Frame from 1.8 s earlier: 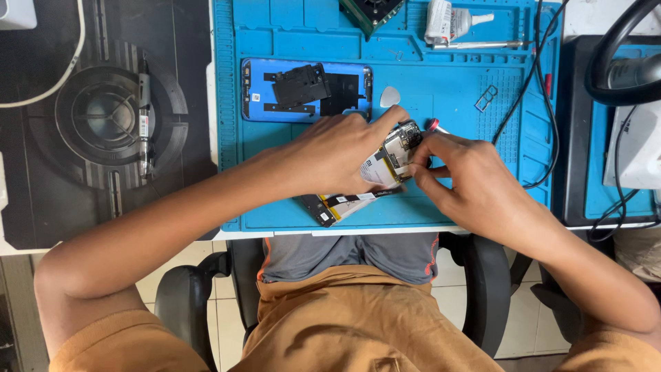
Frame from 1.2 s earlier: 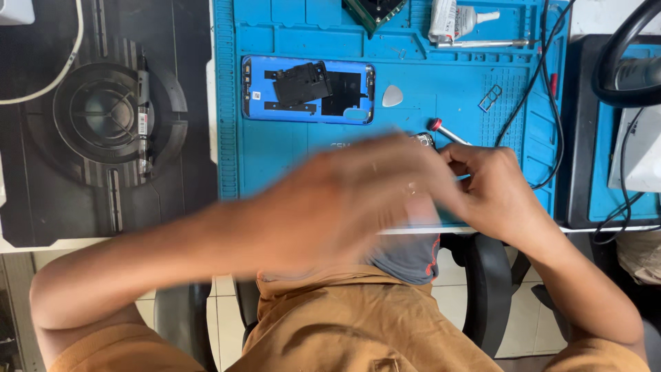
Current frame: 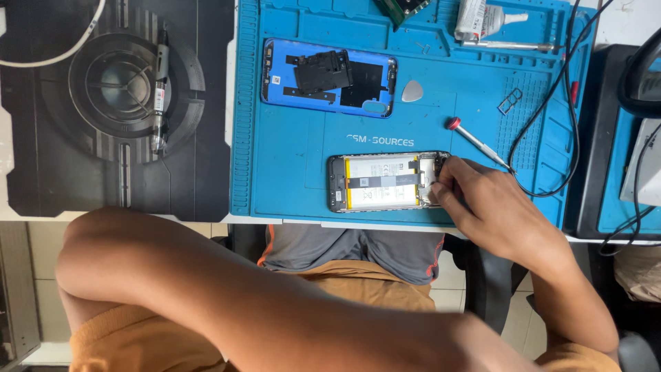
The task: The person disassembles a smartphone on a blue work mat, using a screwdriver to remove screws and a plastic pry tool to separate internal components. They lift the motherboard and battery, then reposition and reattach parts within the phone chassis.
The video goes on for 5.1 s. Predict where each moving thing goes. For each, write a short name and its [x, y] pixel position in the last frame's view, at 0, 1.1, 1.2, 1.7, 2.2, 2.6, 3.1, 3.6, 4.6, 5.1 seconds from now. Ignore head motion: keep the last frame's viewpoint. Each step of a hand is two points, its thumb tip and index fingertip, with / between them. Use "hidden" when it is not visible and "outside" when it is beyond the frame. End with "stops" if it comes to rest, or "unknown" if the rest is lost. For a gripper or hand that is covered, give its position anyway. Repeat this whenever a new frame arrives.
opened smartphone chassis with white battery: [388, 182] [388, 155] stops
white stretchy battery adhesive strip: hidden hidden hidden [424, 173] [428, 174] [432, 174] [431, 170] [434, 171] [439, 173] [443, 176]
left hand: [434, 351]/[471, 263] [374, 192]/[384, 121] [373, 191]/[383, 123] [376, 189]/[382, 123] [375, 187]/[382, 122] [375, 188]/[381, 123] [373, 190]/[381, 126] [375, 188]/[381, 125] [372, 188]/[378, 134] [371, 190]/[379, 138]
right hand: [439, 188]/[446, 185] [446, 177]/[446, 177] [446, 174]/[449, 178] [446, 171]/[446, 176] [445, 174]/[447, 172] [454, 178]/[456, 176] [449, 180]/[453, 167] [454, 182]/[429, 160] [516, 191]/[486, 169] [483, 189]/[482, 184]

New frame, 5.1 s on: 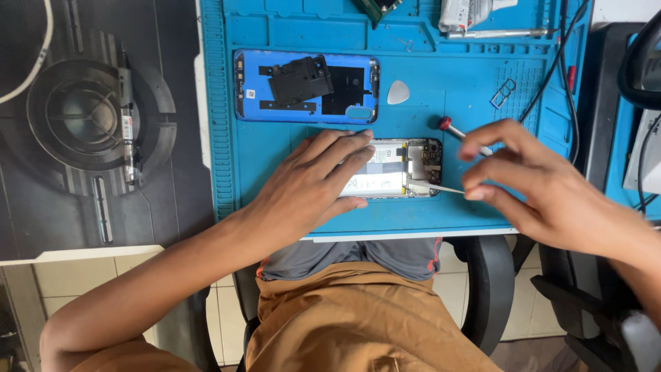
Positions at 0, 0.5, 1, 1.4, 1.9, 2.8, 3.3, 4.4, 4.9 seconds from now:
white stretchy battery adhesive strip: [436, 187] [422, 181] [436, 181] [423, 183] [434, 184] [450, 186] [446, 188] [445, 186] [431, 183]
right hand: [479, 200]/[477, 195] [445, 174]/[445, 175] [477, 194]/[472, 182] [462, 197]/[454, 174] [433, 196]/[418, 153] [523, 204]/[509, 183] [491, 191]/[487, 184] [490, 193]/[489, 181] [458, 190]/[470, 181]

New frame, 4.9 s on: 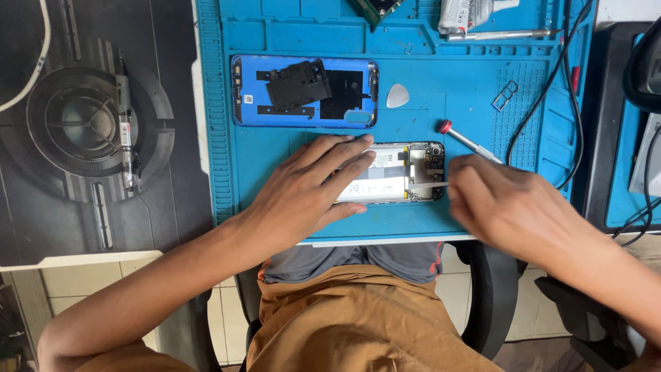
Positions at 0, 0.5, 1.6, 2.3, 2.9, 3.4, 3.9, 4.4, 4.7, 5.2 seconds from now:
white stretchy battery adhesive strip: [430, 185] [417, 189] [458, 195] [444, 189] hidden hidden hidden hidden hidden hidden
right hand: [456, 192]/[469, 183] [443, 201]/[439, 188] [505, 200]/[503, 201] [494, 181]/[484, 187] [630, 159]/[618, 178] [449, 168]/[457, 158] [434, 168]/[402, 153] [430, 164]/[403, 155] [425, 161]/[396, 153] [430, 162]/[403, 156]

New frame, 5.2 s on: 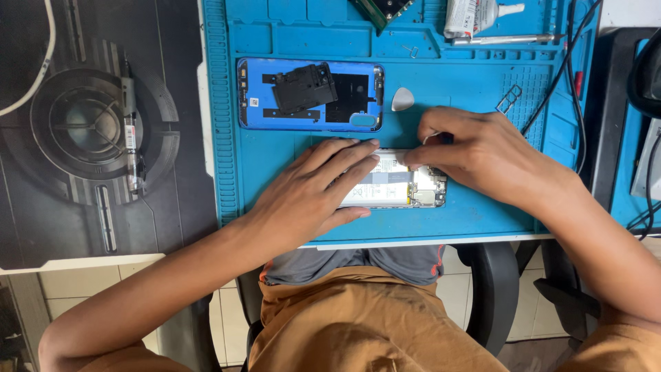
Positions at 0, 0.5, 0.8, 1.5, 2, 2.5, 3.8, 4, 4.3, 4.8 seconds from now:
right hand: [433, 165]/[407, 159] [431, 164]/[401, 162] [429, 164]/[400, 163] [422, 169]/[401, 164] [422, 162]/[395, 155] [423, 166]/[394, 155] [424, 166]/[405, 165] [426, 165]/[408, 165] [424, 163]/[404, 164] [419, 164]/[404, 155]

